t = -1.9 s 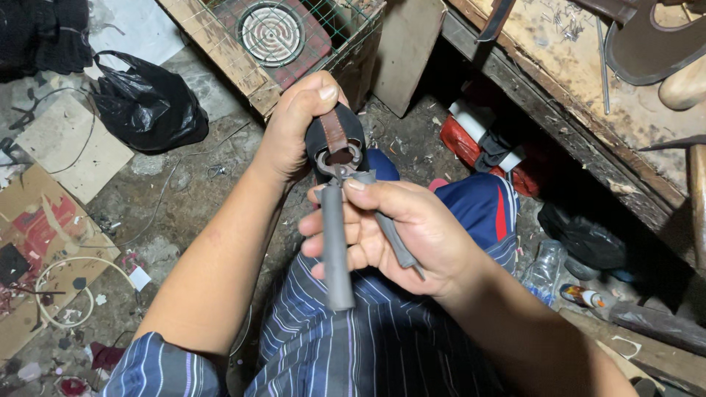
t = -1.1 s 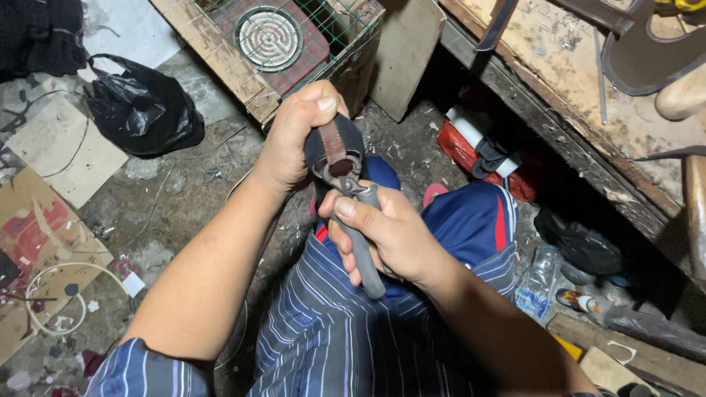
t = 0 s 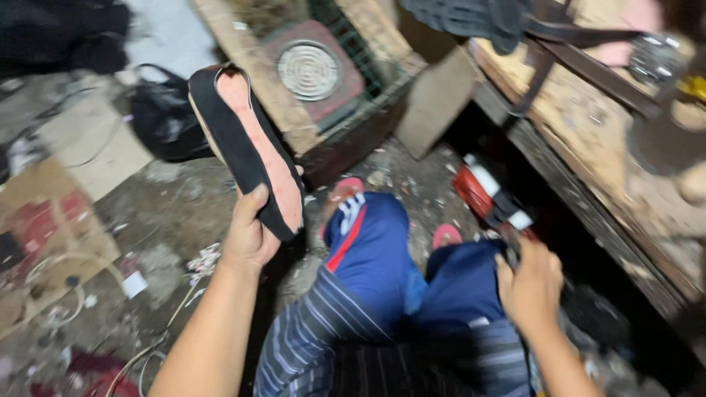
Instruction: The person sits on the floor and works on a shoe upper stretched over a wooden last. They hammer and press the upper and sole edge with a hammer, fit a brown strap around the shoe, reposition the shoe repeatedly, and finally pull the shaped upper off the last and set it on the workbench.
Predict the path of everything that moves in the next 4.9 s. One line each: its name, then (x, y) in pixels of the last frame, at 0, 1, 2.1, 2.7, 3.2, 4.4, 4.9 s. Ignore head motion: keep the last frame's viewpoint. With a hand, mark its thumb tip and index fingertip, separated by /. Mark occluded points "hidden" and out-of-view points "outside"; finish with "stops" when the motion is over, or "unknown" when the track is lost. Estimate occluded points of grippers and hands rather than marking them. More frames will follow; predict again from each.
black shoe upper on wooden last: (249, 149) (292, 65) (289, 66) (288, 67) (269, 213) (376, 259) (366, 238)
gray-handled metal pincers: (514, 254) (573, 299) (571, 302) (568, 297) (470, 258) (417, 322) (385, 278)
left hand: (266, 187)/(268, 155) (281, 89)/(258, 74) (276, 91)/(256, 78) (284, 99)/(252, 82) (263, 230)/(284, 209) (372, 215)/(375, 229) (351, 213)/(363, 201)
right hand: (502, 256)/(519, 234) (546, 285)/(566, 273) (544, 291)/(562, 285) (544, 287)/(570, 284) (453, 259)/(463, 238) (404, 334)/(403, 294) (382, 292)/(397, 279)

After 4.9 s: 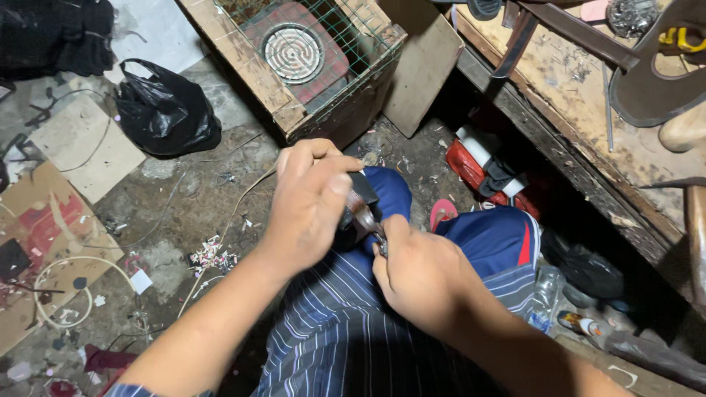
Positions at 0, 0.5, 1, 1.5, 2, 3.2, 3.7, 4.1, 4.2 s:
black shoe upper on wooden last: (357, 201) (340, 206) (355, 214) (349, 215) (347, 211) (330, 215) (325, 216) (422, 231) (429, 236)
gray-handled metal pincers: (381, 243) (367, 263) (386, 250) (378, 243) (355, 243) (334, 249) (327, 249) (412, 284) (445, 310)
left hand: (341, 177)/(352, 167) (333, 217)/(346, 177) (350, 227)/(361, 184) (344, 223)/(350, 188) (335, 221)/(341, 191) (315, 222)/(313, 193) (310, 220)/(310, 195) (379, 216)/(391, 204) (380, 216)/(391, 210)
right hand: (379, 256)/(392, 242) (357, 270)/(341, 249) (384, 267)/(384, 228) (359, 260)/(367, 241) (350, 249)/(364, 231) (329, 264)/(333, 244) (317, 263)/(324, 247) (411, 309)/(408, 272) (446, 336)/(441, 293)

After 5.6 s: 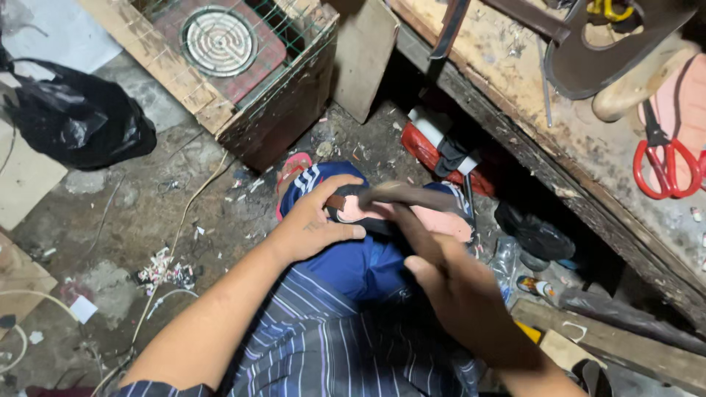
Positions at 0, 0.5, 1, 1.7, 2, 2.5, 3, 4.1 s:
black shoe upper on wooden last: (399, 214) (396, 223) (378, 245) (411, 257) (418, 252) (416, 247) (414, 242) (413, 250)
gray-handled metal pincers: hidden (438, 315) (438, 315) (469, 262) (462, 253) (456, 249) (456, 246) (451, 265)
wooden-handled cobbler's hammer: (417, 229) (546, 189) (638, 225) stops
left hand: (359, 237)/(358, 183) (348, 246)/(347, 188) (380, 209)/(393, 164) (435, 245)/(453, 200) (443, 248)/(461, 207) (444, 240)/(463, 215) (447, 236)/(461, 218) (434, 253)/(446, 233)
right hand: (411, 260)/(420, 234) (531, 233)/(554, 215) (540, 268)/(559, 255) (463, 273)/(477, 235) (470, 274)/(469, 253) (466, 266)/(464, 250) (460, 261)/(464, 251) (447, 284)/(455, 258)

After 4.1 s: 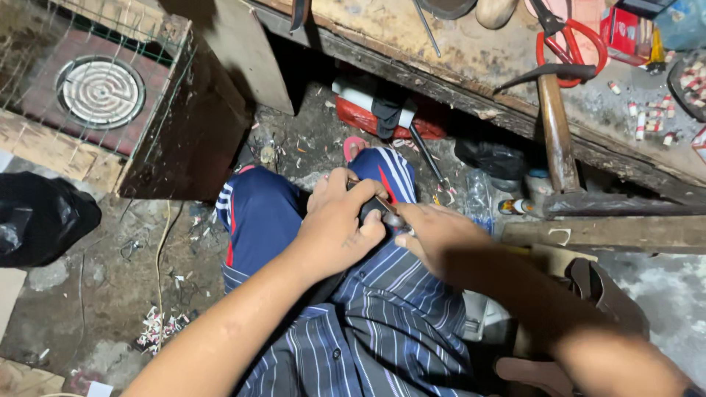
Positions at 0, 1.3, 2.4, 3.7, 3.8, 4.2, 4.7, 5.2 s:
black shoe upper on wooden last: (355, 226) (309, 264) (318, 239) (306, 225) (307, 222) (304, 222) (305, 213) (304, 210)
gray-handled metal pincers: (399, 225) (351, 251) (391, 287) stops
wooden-handled cobbler's hammer: (555, 124) (555, 124) (555, 124) (438, 248) (403, 228) (398, 232) (438, 234) (433, 219)
left hand: (376, 221)/(381, 197) (310, 255)/(310, 216) (337, 227)/(315, 178) (360, 232)/(338, 200) (361, 231)/(338, 196) (359, 226)/(337, 173) (353, 231)/(345, 175) (354, 223)/(342, 164)
right hand: (404, 243)/(404, 216) (350, 277)/(348, 243) (416, 283)/(420, 254) (417, 259)/(424, 232) (413, 251)/(423, 231) (407, 256)/(418, 232) (432, 248)/(442, 232) (433, 245)/(443, 225)

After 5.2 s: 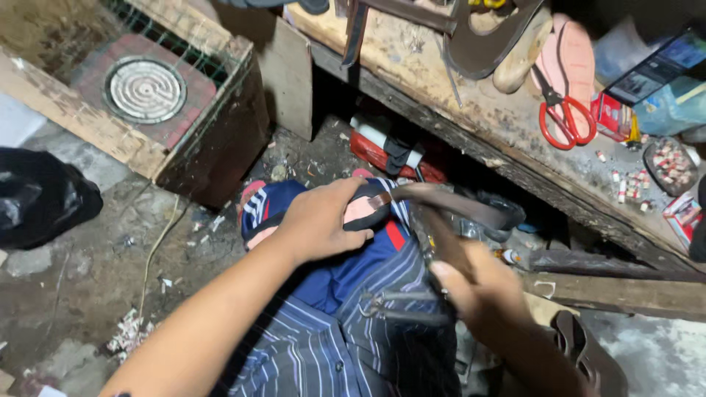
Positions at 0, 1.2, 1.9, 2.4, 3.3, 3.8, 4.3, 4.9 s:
black shoe upper on wooden last: (325, 218) (304, 229) (298, 226) (339, 211) (344, 223) (337, 212) (338, 209) (348, 220)
wooden-handled cobbler's hammer: (447, 237) (373, 236) (329, 211) (328, 234) (400, 199) (407, 233) (407, 232) (462, 228)
left hand: (370, 237)/(366, 182) (326, 256)/(300, 193) (233, 182)/(263, 178) (268, 176)/(289, 180) (336, 241)/(323, 209) (334, 214)/(307, 202) (336, 210)/(309, 199) (337, 228)/(312, 217)
right hand: (439, 267)/(448, 251) (425, 264)/(432, 214) (373, 239)/(376, 199) (367, 260)/(381, 240) (407, 231)/(410, 198) (416, 260)/(418, 229) (413, 258)/(415, 230) (450, 251)/(453, 232)

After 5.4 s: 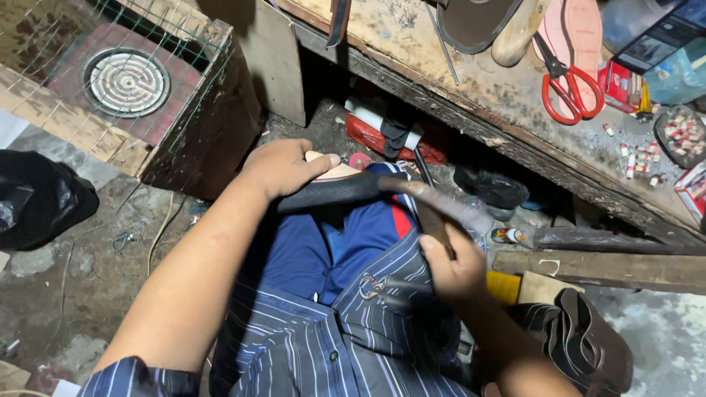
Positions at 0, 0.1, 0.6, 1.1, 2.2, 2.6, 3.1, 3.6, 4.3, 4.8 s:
black shoe upper on wooden last: (331, 185) (332, 186) (350, 232) (345, 238) (243, 209) (235, 220) (244, 223) (270, 230) (264, 217) (243, 211)
gray-handled metal pincers: (397, 291) (397, 291) (397, 291) (397, 291) (397, 291) (405, 279) (330, 271) (296, 293) (279, 267) (432, 230)
wooden-handled cobbler's hammer: (434, 221) (427, 216) (457, 203) (456, 218) (560, 121) (546, 129) stops
left hand: (335, 164)/(309, 164) (336, 164)/(311, 165) (324, 265)/(343, 222) (315, 270)/(347, 233) (210, 224)/(265, 205) (164, 212)/(223, 178) (199, 198)/(256, 161) (265, 257)/(303, 199) (269, 205)/(295, 182) (218, 171)/(237, 146)
right hand: (427, 237)/(431, 215) (425, 234)/(428, 213) (461, 242)/(467, 202) (465, 249)/(472, 210) (544, 160)/(564, 131) (418, 300)/(417, 269) (359, 288)/(342, 281) (344, 298)/(331, 305) (317, 274)/(309, 282) (438, 220)/(433, 235)

